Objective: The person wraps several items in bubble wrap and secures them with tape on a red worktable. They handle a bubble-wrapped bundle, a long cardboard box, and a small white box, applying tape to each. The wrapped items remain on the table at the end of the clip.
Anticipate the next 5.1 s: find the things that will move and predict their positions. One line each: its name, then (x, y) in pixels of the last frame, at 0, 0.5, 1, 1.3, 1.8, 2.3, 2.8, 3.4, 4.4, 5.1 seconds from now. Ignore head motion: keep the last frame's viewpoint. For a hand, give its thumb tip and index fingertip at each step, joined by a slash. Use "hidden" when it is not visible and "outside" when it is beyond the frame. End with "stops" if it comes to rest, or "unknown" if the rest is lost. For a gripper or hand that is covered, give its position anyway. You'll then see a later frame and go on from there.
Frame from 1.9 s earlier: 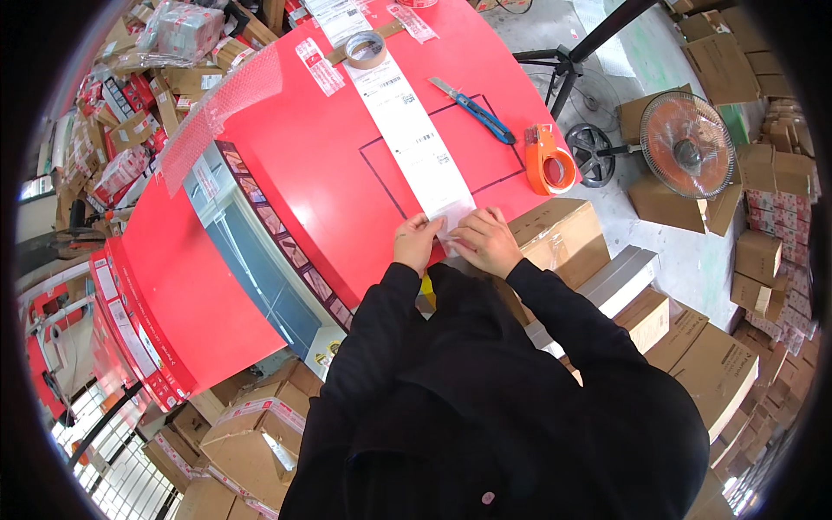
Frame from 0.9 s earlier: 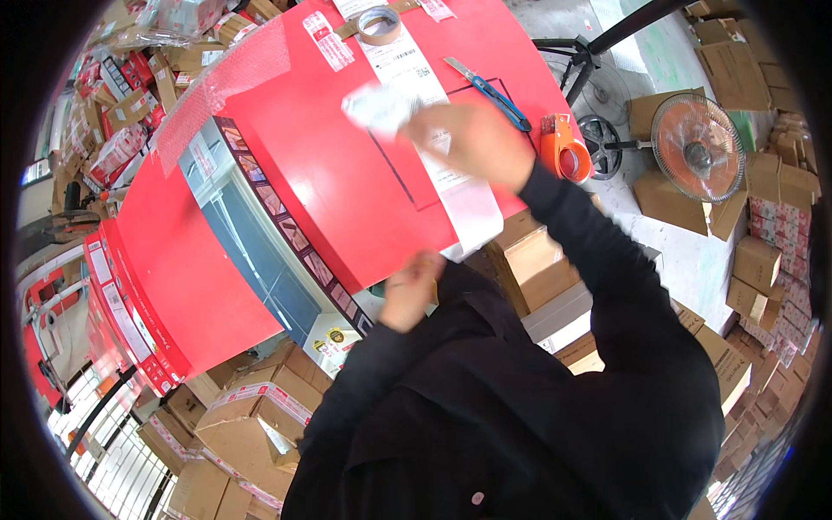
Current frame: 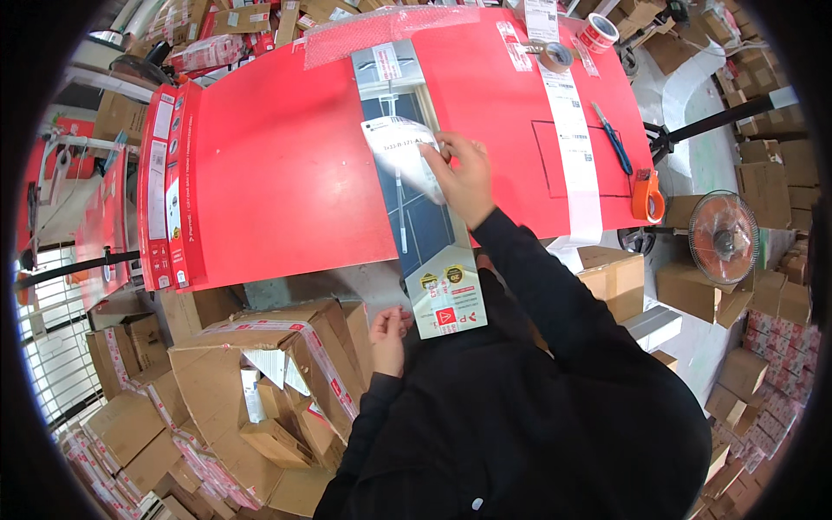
white shipping label: (404, 153) (415, 164) (374, 125) outside hidden hidden hidden hidden hidden hidden
long printed cardboard box: (419, 208) (427, 203) (383, 156) (312, 14) outside hidden hidden hidden hidden hidden
bubble wrap sheet: (383, 31) (383, 31) (383, 31) (383, 31) (396, 40) (421, 93) (439, 116) stops
small white and red box: (309, 422) (309, 422) (309, 422) (309, 422) (309, 422) (309, 422) (309, 422) (332, 403) (453, 161) (455, 156)
left hand: (395, 310)/(401, 307) (431, 300)/(431, 295) (409, 268)/(409, 261) (309, 105)/(301, 94) (339, 70)/(341, 61) (365, 186)/(369, 183) (392, 287)/(388, 270) (346, 415)/(304, 404) (394, 172)/(392, 167) (366, 210)/(364, 203)
right hand: (426, 160)/(435, 147) (398, 160)/(397, 126) (450, 274)/(449, 240) (359, 89)/(364, 63) (467, 58)/(459, 43) (506, 157)/(506, 156) (532, 260)/(526, 238) (465, 293)/(470, 283) (493, 155)/(491, 147) (519, 174)/(525, 174)

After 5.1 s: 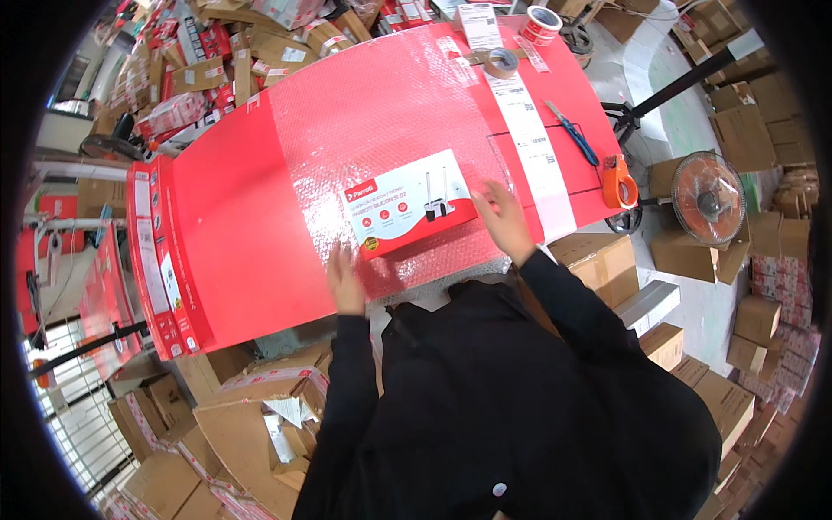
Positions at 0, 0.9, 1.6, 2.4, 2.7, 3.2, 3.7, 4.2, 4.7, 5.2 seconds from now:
bubble wrap sheet: (383, 136) (387, 152) (382, 131) (394, 184) (381, 164) (373, 136) (379, 162) (374, 136) (351, 111) (403, 162)
small white and red box: (408, 203) (408, 203) (383, 131) (418, 225) (399, 168) (381, 118) (398, 169) (365, 103) (358, 92) (397, 158)
left hand: (343, 260)/(340, 253) (298, 260)/(301, 245) (266, 123)/(289, 135) (400, 205)/(393, 187) (406, 205)/(399, 164) (375, 150)/(360, 96) (400, 242)/(397, 172) (332, 102)/(343, 80) (332, 74)/(324, 76) (367, 156)/(360, 142)
right hand: (475, 198)/(484, 193) (517, 165)/(511, 176) (480, 63)/(472, 71) (422, 205)/(434, 191) (397, 137)/(402, 118) (368, 103)/(379, 106) (388, 106)/(393, 113) (385, 74)/(387, 67) (354, 54)/(376, 55) (492, 113)/(495, 93)

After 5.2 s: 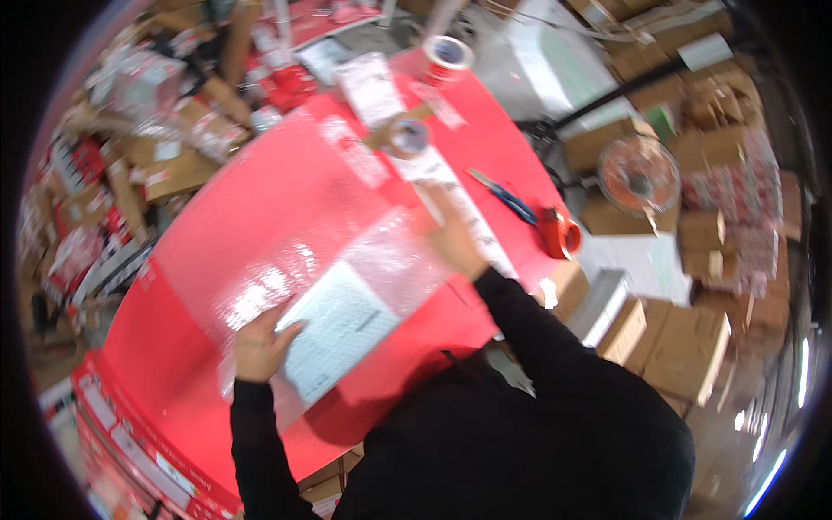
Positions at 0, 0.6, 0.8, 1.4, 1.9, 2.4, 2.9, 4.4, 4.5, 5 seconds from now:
bubble wrap sheet: (331, 286) (303, 293) (302, 298) (328, 310) (385, 372) (394, 379) (371, 368) (346, 388) (349, 371) (371, 441)
small white and red box: (337, 328) (326, 336) (326, 336) (326, 336) (394, 385) (395, 383) (358, 362) (342, 388) (349, 368) (371, 441)
blue utility knife: (507, 199) (327, 209) (234, 298) (421, 156) (503, 204) (513, 221) stops
orange tape dispenser with printed tape: (559, 234) (559, 234) (559, 234) (559, 234) (559, 234) (559, 234) (559, 234) (427, 403) (440, 430) (486, 498)
left hand: (303, 329)/(285, 306) (231, 339)/(204, 306) (232, 338)/(205, 302) (234, 331)/(204, 288) (417, 371)/(389, 338) (343, 354)/(330, 340) (362, 416)/(353, 399) (390, 367)/(355, 344) (388, 359)/(359, 333) (417, 470)/(418, 450)
right hand: (419, 222)/(416, 194) (359, 213)/(340, 195) (250, 291)/(246, 285) (432, 165)/(419, 154) (495, 212)/(507, 187) (376, 327)/(357, 317) (454, 350)/(449, 321) (421, 373)/(426, 364) (436, 404)/(439, 389) (481, 483)/(477, 464)

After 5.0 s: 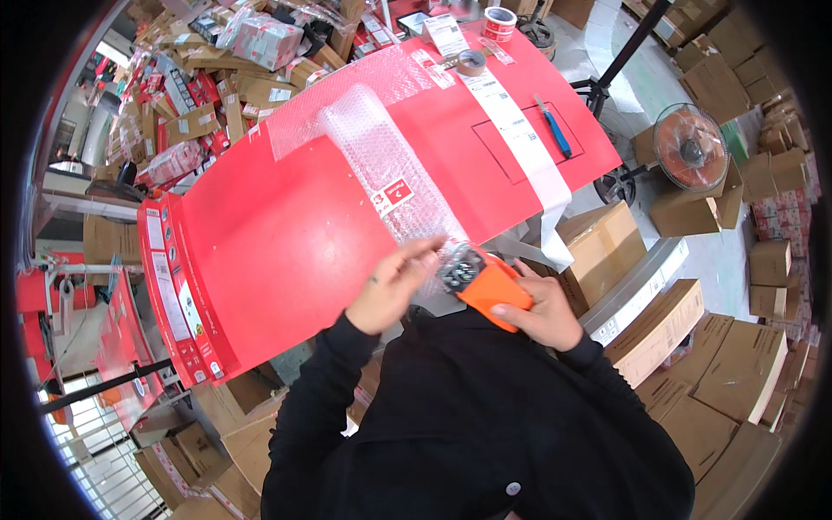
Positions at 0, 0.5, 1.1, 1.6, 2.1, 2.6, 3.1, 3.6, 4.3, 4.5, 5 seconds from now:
bubble wrap sheet: (393, 192) (400, 186) (399, 184) (436, 282) (415, 256) (419, 235) (421, 219) (402, 156) (402, 159) (387, 160) (437, 275)
small white and red box: (393, 192) (400, 186) (399, 184) (436, 282) (417, 255) (419, 235) (421, 219) (402, 156) (402, 159) (387, 160) (437, 270)
orange tape dispenser with printed tape: (490, 289) (443, 255) (470, 292) (432, 116) (372, 147) (356, 97) (393, 90) (421, 218) (457, 251) (444, 247) (409, 172)
left hand: (425, 257)/(435, 240) (386, 144)/(380, 130) (385, 227)/(408, 198) (379, 241)/(391, 209) (413, 222)/(421, 203) (398, 240)/(427, 214) (396, 257)/(407, 216) (378, 170)/(340, 141) (357, 118)/(358, 111) (334, 109)/(347, 107) (406, 246)/(407, 250)
right hand: (493, 310)/(493, 292) (445, 264)/(451, 272) (500, 321)/(471, 279) (426, 70)/(413, 47) (323, 144)/(298, 132) (320, 82)/(299, 61) (356, 57)/(332, 48) (429, 224)/(405, 212) (458, 252)/(465, 250) (448, 259)/(455, 256) (431, 169)/(396, 133)

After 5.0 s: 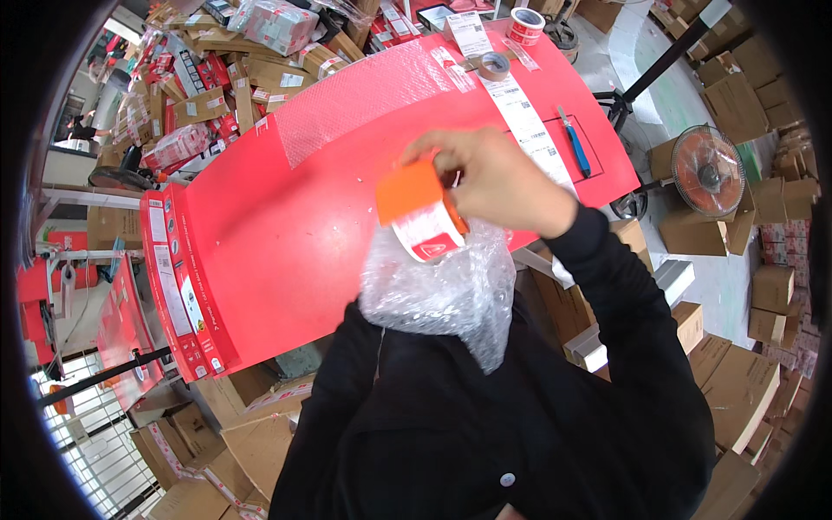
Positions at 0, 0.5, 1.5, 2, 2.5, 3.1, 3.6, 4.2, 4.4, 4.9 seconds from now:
bubble wrap sheet: (439, 289) (460, 306) (372, 274) (337, 265) (337, 271) (399, 255) (384, 232) (410, 245) (412, 236) (377, 189)
small white and red box: (439, 283) (456, 300) (372, 274) (337, 265) (341, 276) (399, 255) (384, 232) (410, 245) (412, 236) (377, 189)
orange tape dispenser with printed tape: (420, 212) (406, 235) (297, 134) (276, 128) (315, 100) (283, 114) (295, 99) (369, 166) (375, 173) (424, 243)
left hand: (410, 258)/(410, 260) (407, 199)/(422, 193) (414, 337)/(390, 287) (379, 318)/(373, 273) (301, 261)/(300, 243) (394, 270)/(440, 252) (407, 299)/(383, 231) (396, 230)/(363, 201) (390, 215)/(341, 178) (337, 170)/(325, 166)
right hand: (444, 210)/(406, 165) (373, 217)/(360, 200) (270, 113)/(254, 90) (257, 111)/(238, 79) (292, 78)/(282, 53) (266, 91)/(245, 57) (283, 73)/(259, 44) (318, 129)/(275, 108) (319, 136)/(281, 124) (445, 237)/(427, 206)

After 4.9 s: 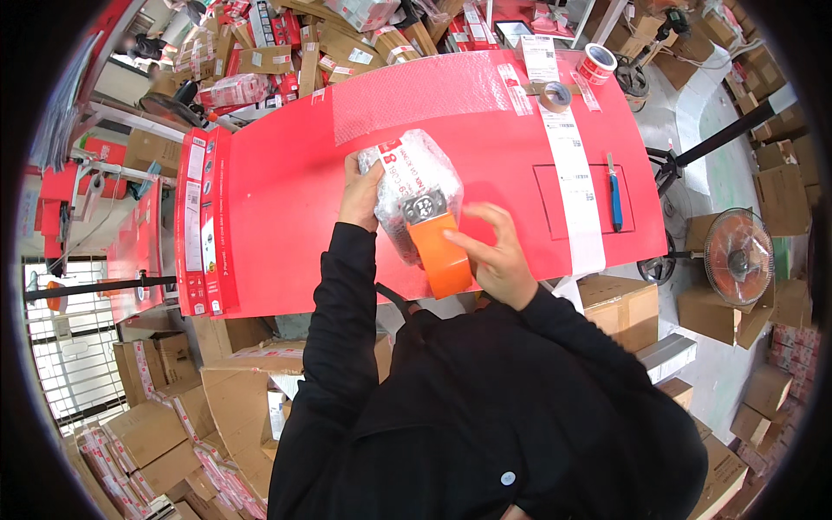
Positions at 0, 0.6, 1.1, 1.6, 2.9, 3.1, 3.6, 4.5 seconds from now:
bubble wrap sheet: (413, 185) (403, 177) (450, 184) (454, 224) (463, 233) (432, 207) (464, 246) (466, 260)
small white and red box: (413, 185) (403, 177) (450, 184) (454, 224) (463, 233) (432, 207) (464, 246) (466, 260)
orange tape dispenser with printed tape: (438, 250) (439, 281) (471, 313) (516, 323) (489, 350) (473, 315) (461, 208) (464, 337)
left hand: (380, 156)/(371, 150) (357, 118)/(377, 120) (403, 129)/(401, 147) (405, 152)/(411, 148) (467, 181)/(439, 154) (430, 142)/(429, 155) (436, 301)/(448, 316) (425, 190)/(423, 204)
right hand: (461, 249)/(450, 216) (434, 285)/(444, 276) (473, 303)/(480, 303) (512, 338)/(532, 320) (484, 342)/(502, 333) (470, 323)/(477, 313) (456, 195)/(464, 214) (469, 314)/(475, 306)

